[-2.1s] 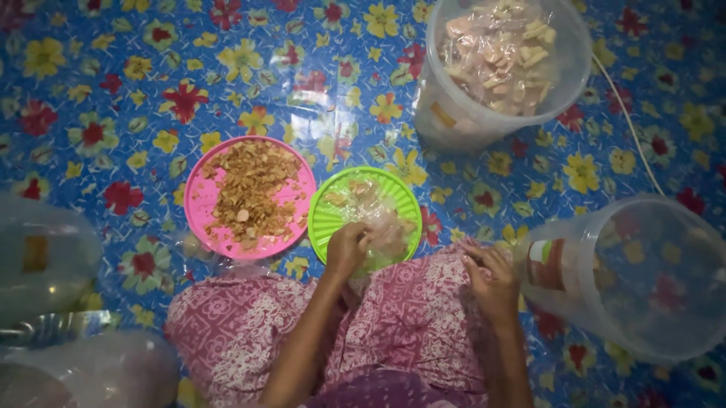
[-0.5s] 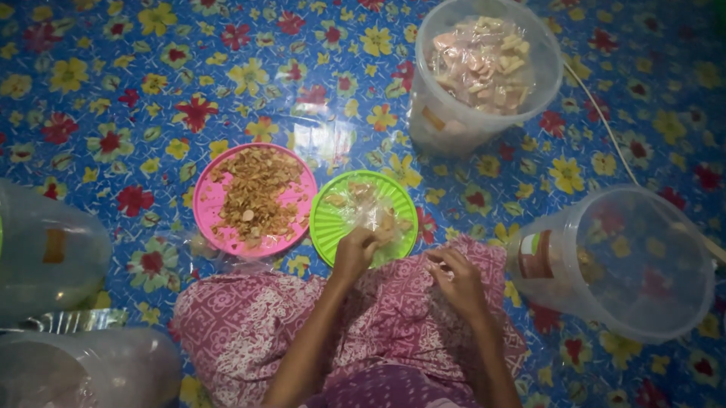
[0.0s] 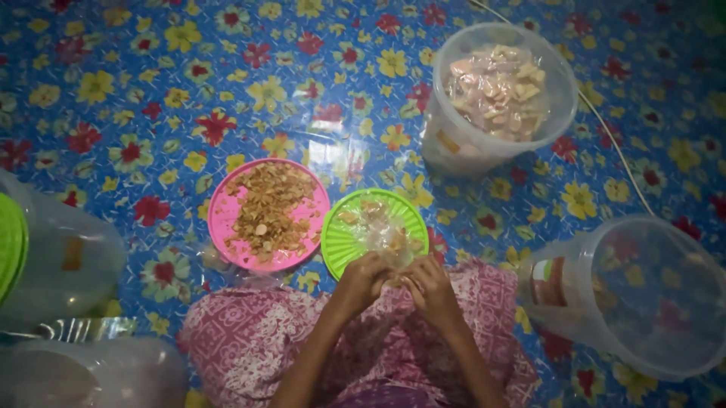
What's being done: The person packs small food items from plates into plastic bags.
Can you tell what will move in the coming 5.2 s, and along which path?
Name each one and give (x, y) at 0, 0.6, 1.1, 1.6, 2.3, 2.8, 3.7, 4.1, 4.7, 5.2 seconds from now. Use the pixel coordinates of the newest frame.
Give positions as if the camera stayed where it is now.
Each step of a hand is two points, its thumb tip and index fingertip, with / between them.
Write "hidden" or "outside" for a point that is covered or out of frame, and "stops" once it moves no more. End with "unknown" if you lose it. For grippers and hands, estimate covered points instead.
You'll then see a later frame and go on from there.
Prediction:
small clear snack bag: (394, 275) (396, 267) (432, 273) (398, 283) (400, 288) (427, 274) hidden hidden hidden hidden
small clear snack bag: hidden hidden hidden hidden hidden hidden hidden (376, 246) (398, 245) (410, 294)
left hand: (396, 276)/(395, 273) (380, 268)/(382, 268) (373, 274)/(364, 279) (387, 287)/(383, 292) (387, 287)/(379, 291) (381, 280)/(367, 278) (363, 242)/(359, 251) (371, 242)/(367, 246) (394, 255)/(396, 248) (405, 296)/(404, 295)
right hand: (402, 279)/(401, 274) (405, 269)/(412, 267) (423, 271)/(423, 267) (401, 290)/(398, 285) (412, 288)/(418, 287) (442, 272)/(444, 272) (610, 285)/(638, 273) (596, 281)/(609, 269) (468, 284)/(466, 264) (415, 298)/(413, 291)

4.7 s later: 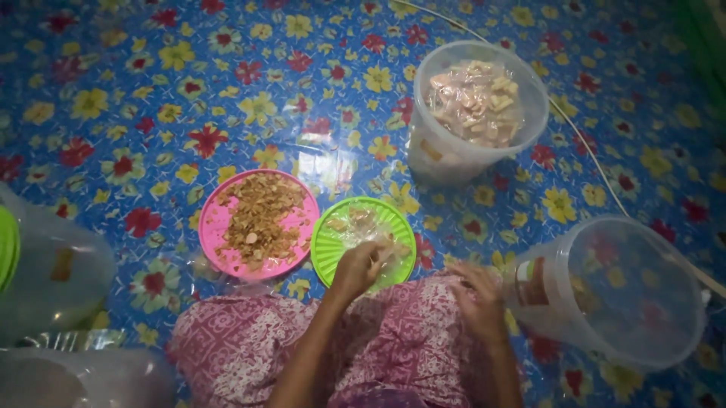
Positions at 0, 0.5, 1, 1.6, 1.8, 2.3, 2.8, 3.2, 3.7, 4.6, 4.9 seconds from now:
small clear snack bag: (385, 250) (396, 296) (393, 295) (426, 282) (403, 284) (387, 285) (391, 289) (415, 291) (397, 297) hidden hidden
small clear snack bag: hidden hidden hidden hidden hidden hidden hidden hidden hidden (369, 262) (378, 250)
left hand: (381, 260)/(383, 254) (391, 299)/(390, 297) (386, 293)/(382, 297) (360, 280)/(366, 278) (362, 277)/(364, 280) (379, 282)/(375, 284) (373, 285)/(369, 288) (368, 289)/(359, 294) (386, 300)/(368, 304) (364, 256)/(360, 255) (374, 245)/(371, 248)
right hand: (453, 286)/(450, 266) (401, 300)/(399, 294) (396, 299)/(397, 294) (419, 282)/(419, 283) (409, 283)/(410, 270) (390, 285)/(392, 282) (405, 287)/(404, 286) (421, 293)/(418, 288) (413, 298)/(413, 297) (597, 288)/(607, 278) (597, 283)/(598, 278)

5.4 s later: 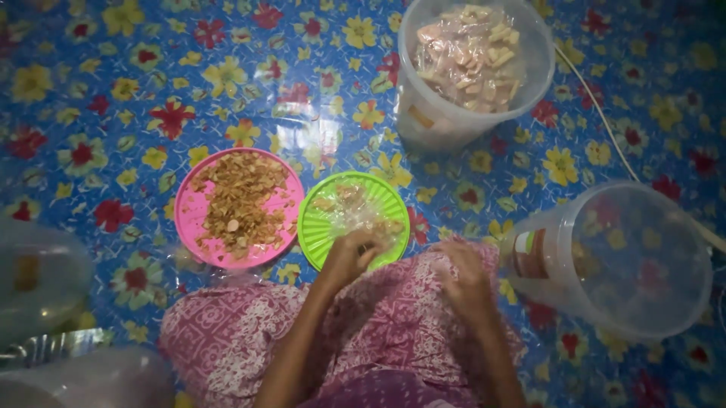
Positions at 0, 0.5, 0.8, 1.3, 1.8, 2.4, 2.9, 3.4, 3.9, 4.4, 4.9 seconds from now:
small clear snack bag: (379, 240) (376, 265) (373, 273) (376, 279) (409, 252) (375, 268) (385, 275) (551, 266) hidden hidden hidden
left hand: (381, 251)/(382, 246) (366, 270)/(367, 265) (370, 279)/(369, 272) (374, 276)/(368, 278) (356, 262)/(352, 265) (375, 270)/(363, 271) (380, 276)/(363, 279) (356, 276)/(343, 284) (340, 273)/(329, 285) (334, 249)/(328, 244) (355, 248)/(343, 226)
right hand: (434, 265)/(436, 246) (397, 267)/(400, 247) (381, 282)/(386, 269) (385, 276)/(386, 279) (405, 256)/(409, 259) (382, 272)/(385, 270) (394, 276)/(401, 274) (591, 264)/(589, 261) (619, 240)/(635, 233) (553, 244)/(554, 245) (464, 247)/(464, 244)

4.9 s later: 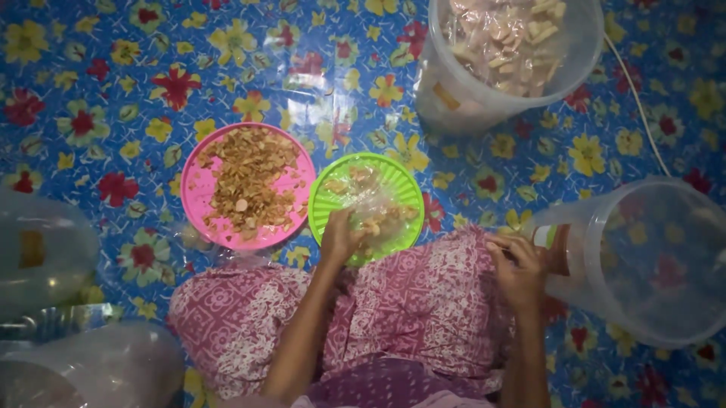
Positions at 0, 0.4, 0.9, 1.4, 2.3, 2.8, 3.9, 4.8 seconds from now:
small clear snack bag: (368, 228) (366, 224) (379, 228) (400, 273) (404, 277) (404, 267) hidden hidden
left hand: (367, 233)/(355, 210) (369, 232)/(355, 194) (376, 245)/(371, 233) (401, 280)/(402, 272) (395, 276)/(381, 283) (387, 264)/(370, 272) (326, 256)/(330, 252) (352, 242)/(349, 224)
right hand: (487, 242)/(487, 239) (477, 244)/(475, 241) (440, 261)/(439, 248) (413, 279)/(412, 270) (418, 278)/(423, 274) (420, 269)/(424, 268) (722, 268)/outside (550, 262)/(550, 256)

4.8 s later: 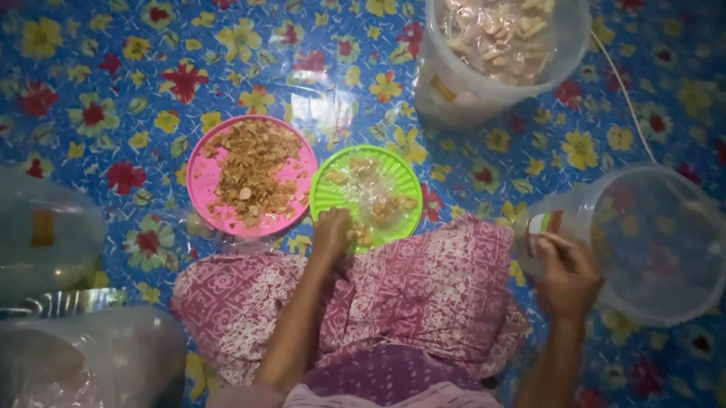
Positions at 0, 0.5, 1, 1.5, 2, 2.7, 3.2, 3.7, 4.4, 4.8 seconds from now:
small clear snack bag: (357, 235) (360, 233) (396, 259) (404, 263) (409, 269) (655, 239) hidden hidden hidden hidden
small clear snack bag: hidden hidden (360, 231) (360, 231) (360, 231) (360, 231) (371, 222) (368, 221) (373, 248) (379, 271)
left hand: (352, 234)/(349, 216) (361, 232)/(358, 228) (391, 261)/(389, 259) (391, 263)/(385, 265) (396, 274)/(383, 275) (329, 249)/(324, 254) (380, 222)/(370, 225) (374, 219)/(375, 223) (370, 238)/(369, 229) (377, 276)/(377, 262)
right hand: (543, 242)/(543, 236) (442, 241)/(441, 233) (402, 259)/(399, 253) (412, 265)/(419, 264) (421, 272)/(427, 275) (687, 258)/(692, 249) (594, 238)/(592, 242) (598, 238)/(595, 242) (383, 269)/(390, 244) (388, 268)/(385, 266)

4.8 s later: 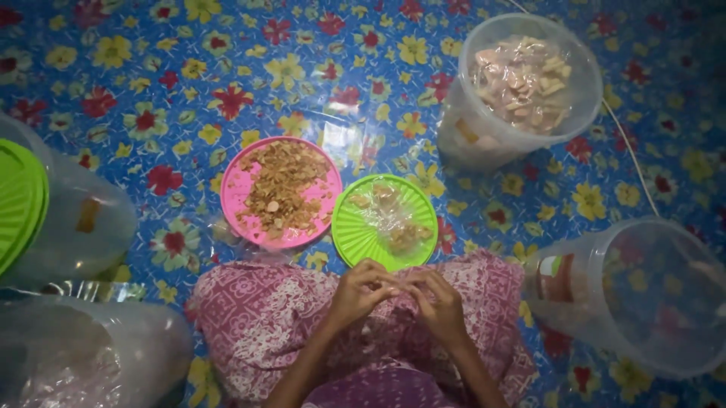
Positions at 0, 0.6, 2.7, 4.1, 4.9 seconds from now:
small clear snack bag: (398, 288) (402, 291) (464, 263) hidden hidden
left hand: (396, 292)/(396, 279) (397, 286)/(389, 293) (624, 313)/(630, 321) (387, 232)/(398, 219) (383, 246)/(383, 247)
right hand: (407, 285)/(405, 283) (411, 291)/(415, 291) (462, 263)/(459, 263) (609, 275)/(602, 267) (599, 268)/(604, 263)

